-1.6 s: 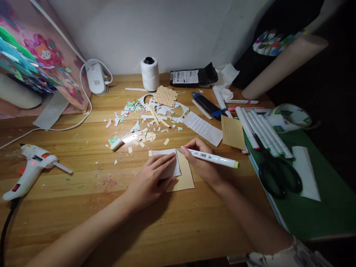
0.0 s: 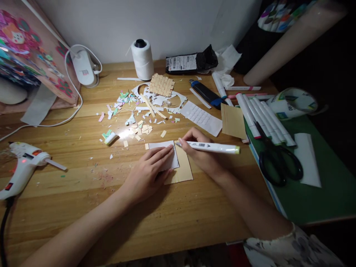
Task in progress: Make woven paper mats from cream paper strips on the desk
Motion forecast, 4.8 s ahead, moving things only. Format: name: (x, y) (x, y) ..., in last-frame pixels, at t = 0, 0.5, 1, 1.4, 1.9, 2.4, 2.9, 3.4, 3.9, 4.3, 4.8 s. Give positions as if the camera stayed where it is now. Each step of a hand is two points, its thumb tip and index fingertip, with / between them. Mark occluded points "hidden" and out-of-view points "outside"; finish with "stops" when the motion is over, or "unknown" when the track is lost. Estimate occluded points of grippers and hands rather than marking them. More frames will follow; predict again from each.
white marker with yellow end: (209, 147) (211, 144) (211, 142) (209, 142) (206, 143) (212, 139) (211, 138) (208, 142) (208, 143) (206, 145) (203, 149)
small white card: (164, 155) (164, 155) (164, 154) (164, 155) (163, 155) (160, 156) (166, 167) stops
left hand: (172, 169)/(178, 151) (171, 169)/(177, 151) (172, 169)/(176, 151) (172, 169)/(177, 151) (172, 170)/(176, 150) (168, 171)/(175, 153) (174, 183)/(180, 164) (174, 185)/(180, 165) (176, 185)/(180, 165) (175, 185)/(180, 167) (175, 184)/(179, 170)
right hand: (180, 140)/(186, 145) (181, 141)/(192, 150) (182, 142)/(193, 150) (182, 145)/(193, 153) (181, 151)/(192, 157) (185, 142)/(193, 151) (185, 142)/(194, 150) (182, 152)/(191, 157) (181, 152)/(192, 157) (181, 156)/(191, 160) (182, 164)/(192, 167)

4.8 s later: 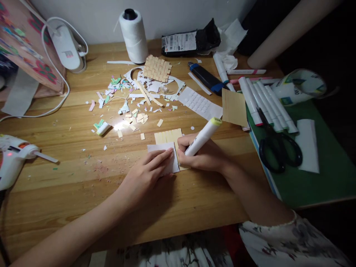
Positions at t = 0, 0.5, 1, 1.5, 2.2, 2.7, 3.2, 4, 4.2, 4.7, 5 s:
white marker with yellow end: (201, 138) (198, 140) (235, 115) (227, 120) (217, 125) (213, 129) (212, 130) (213, 128) (213, 129) (214, 126) (214, 126)
small white card: (164, 159) (163, 159) (162, 143) stops
left hand: (172, 174)/(176, 160) (171, 175)/(177, 158) (167, 157)/(174, 137) (172, 160)/(180, 140) (170, 157)/(178, 141) (171, 157)/(178, 139) (172, 158)/(179, 140) stops
right hand: (179, 154)/(189, 157) (179, 157)/(189, 160) (210, 115)/(215, 126) (196, 120)/(201, 131) (185, 120)/(190, 128) (181, 123)/(186, 127) (181, 123)/(186, 128) (181, 124)/(186, 131) (182, 124)/(186, 130) (182, 124)/(186, 132) (182, 125)/(186, 133)

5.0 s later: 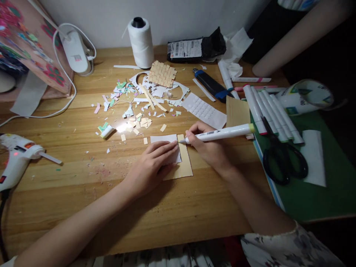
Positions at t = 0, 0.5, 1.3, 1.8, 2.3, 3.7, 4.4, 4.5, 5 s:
white marker with yellow end: (218, 134) (218, 135) (217, 133) (214, 133) (213, 134) (221, 131) (211, 138) (210, 138) (213, 136)
small white card: (166, 149) (166, 150) (166, 149) (166, 149) (166, 149) (170, 170) stops
left hand: (175, 164)/(182, 149) (176, 164)/(183, 149) (175, 164)/(183, 149) (175, 164)/(184, 150) (175, 164)/(183, 149) (180, 189)/(185, 169) (179, 190)/(185, 172) stops
right hand: (185, 132)/(190, 139) (186, 133)/(190, 141) (185, 136)/(191, 144) (185, 141)/(190, 148) (184, 144)/(190, 151) (191, 134)/(196, 145) (185, 151)/(195, 155) (184, 151)/(194, 155) (185, 146)/(197, 153)

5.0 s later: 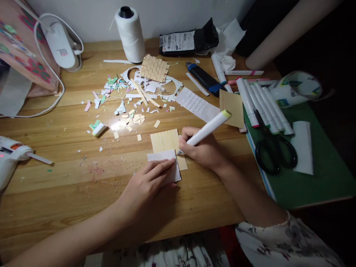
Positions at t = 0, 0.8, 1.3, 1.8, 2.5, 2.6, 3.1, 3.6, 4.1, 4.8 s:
white marker with yellow end: (205, 131) (197, 140) (212, 126) (236, 123) (223, 120) (223, 120) (222, 120) (221, 121) (221, 120) (215, 124)
small white card: (164, 167) (164, 167) (167, 167) (161, 143) stops
left hand: (174, 183)/(180, 168) (175, 183)/(178, 173) (175, 184)/(182, 170) (170, 157)/(176, 142) (172, 159)/(179, 144) stops
right hand: (178, 141)/(191, 148) (177, 159)/(188, 162) (187, 136)/(196, 144) (203, 121)/(209, 134) (194, 122)/(202, 132) (194, 122)/(201, 132) (194, 121)/(200, 131) (193, 122)/(199, 132) (193, 122)/(199, 132) (185, 121)/(190, 130)

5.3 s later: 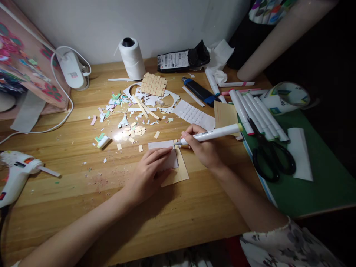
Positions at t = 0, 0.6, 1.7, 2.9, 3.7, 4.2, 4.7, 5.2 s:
white marker with yellow end: (210, 135) (210, 136) (208, 137) (208, 134) (206, 133) (200, 136) (211, 128) (204, 133)
small white card: (163, 155) (163, 155) (163, 155) (164, 155) (165, 155) (165, 156) (168, 171) (171, 171)
left hand: (170, 168)/(177, 154) (173, 169)/(176, 154) (174, 169)/(177, 153) (172, 169)/(179, 153) (173, 170)/(180, 154) (172, 169)/(180, 154) (176, 187)/(183, 168) (178, 190)/(183, 170)
right hand: (182, 132)/(187, 140) (182, 130)/(187, 138) (181, 131)/(186, 139) (182, 132)/(188, 140) (183, 142)/(192, 149) (181, 150)/(190, 154) (190, 136)/(198, 143) (186, 144)/(196, 150)

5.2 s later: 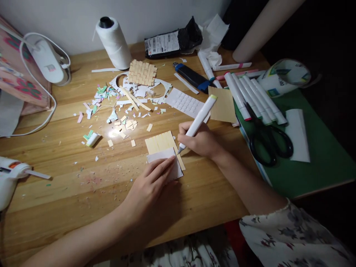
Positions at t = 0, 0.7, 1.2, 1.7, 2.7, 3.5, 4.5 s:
white marker with yellow end: (198, 122) (194, 125) (195, 124) (190, 130) (229, 108) (174, 154) (174, 203)
small white card: (165, 165) (165, 165) (166, 164) (166, 165) (134, 103) stops
white marker cap: (93, 139) (93, 139) (93, 139) (93, 139) (93, 139) (117, 148) (127, 168)
left hand: (174, 183)/(178, 163) (176, 184)/(178, 167) (177, 182)/(179, 165) (176, 182)/(179, 169) (151, 115)/(148, 97) (107, 153)/(107, 153) (134, 198)/(131, 182)
right hand: (179, 136)/(190, 141) (177, 141)/(186, 145) (176, 140)/(186, 144) (176, 151)/(187, 152) (203, 102)/(207, 117) (157, 154)/(148, 148) (155, 209)/(148, 206)

